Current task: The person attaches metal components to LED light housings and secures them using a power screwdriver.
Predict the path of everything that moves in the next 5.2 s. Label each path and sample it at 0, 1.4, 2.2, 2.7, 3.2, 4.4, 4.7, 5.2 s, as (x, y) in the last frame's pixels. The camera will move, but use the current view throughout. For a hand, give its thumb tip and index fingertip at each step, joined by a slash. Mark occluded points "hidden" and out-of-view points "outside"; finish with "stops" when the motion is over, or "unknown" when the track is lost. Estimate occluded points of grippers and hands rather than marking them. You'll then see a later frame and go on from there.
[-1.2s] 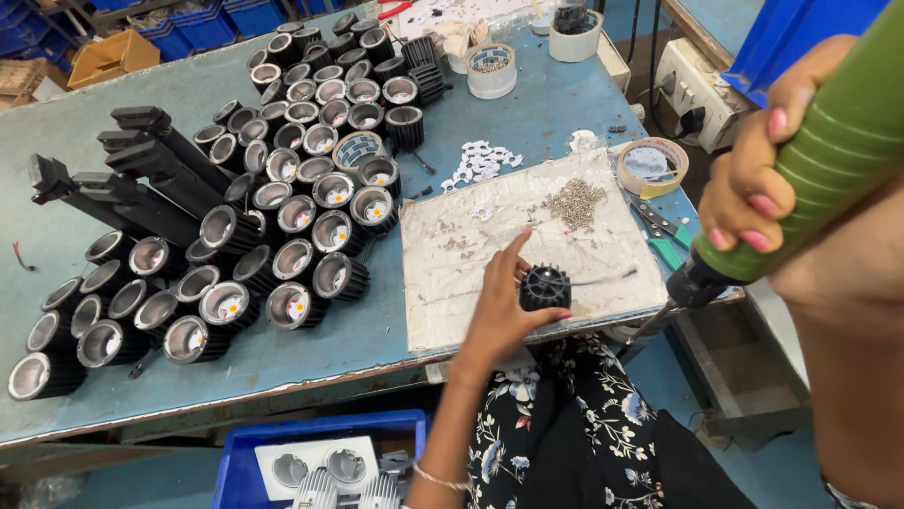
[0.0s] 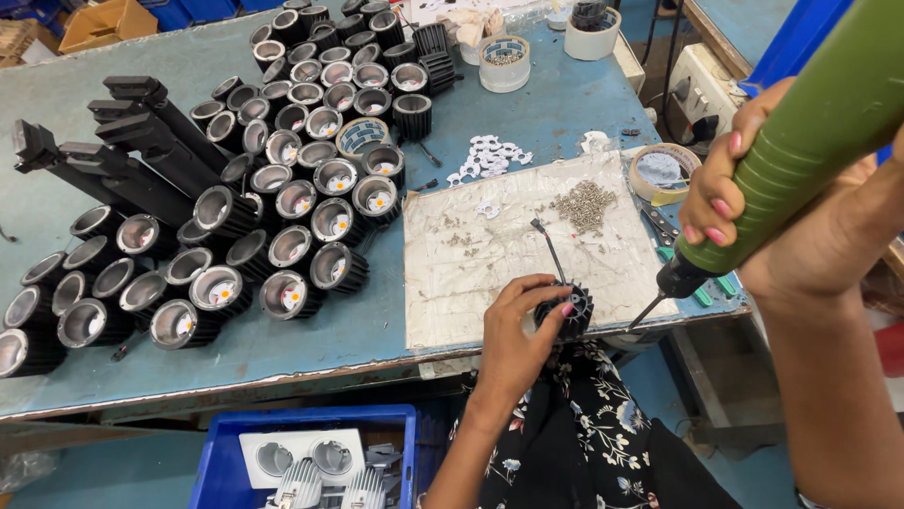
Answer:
green power screwdriver: (791, 148) (649, 121) (636, 121) (635, 124) (665, 112) (632, 122) (622, 118) (611, 115)
left hand: (566, 307)/(566, 288) (566, 302)/(565, 288) (581, 338)/(563, 296) (584, 336)/(564, 297) (583, 332)/(559, 295) (588, 331)/(535, 283) (592, 337)/(549, 275) (590, 335)/(553, 281)
right hand: outside/(758, 168) (728, 110)/(616, 149) (700, 139)/(593, 152) (681, 165)/(585, 170) (760, 106)/(622, 139) (703, 126)/(589, 157) (557, 161)/(571, 161) (538, 169)/(562, 184)

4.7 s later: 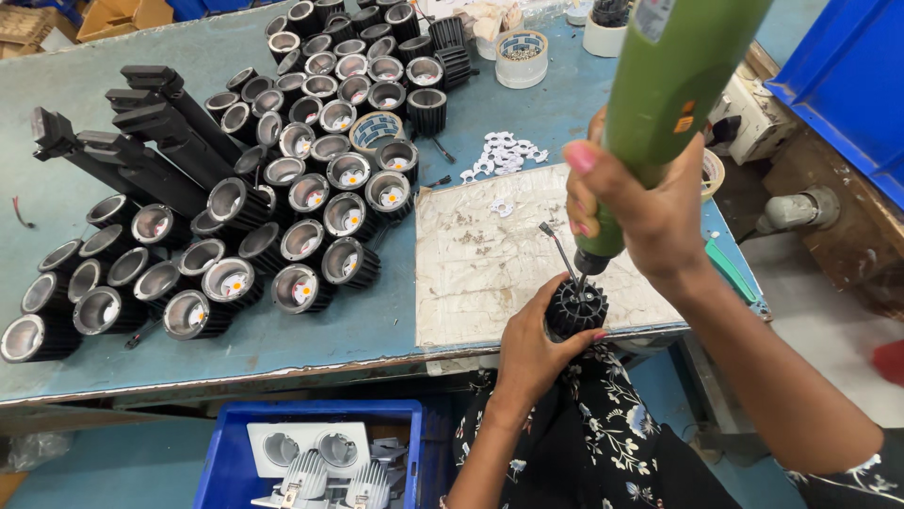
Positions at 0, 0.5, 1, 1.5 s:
green power screwdriver: (653, 113) (640, 111) (634, 127) (611, 220)
right hand: (584, 157)/(596, 157) (562, 165)/(585, 180) (566, 156)/(587, 148) (609, 166)/(616, 196)

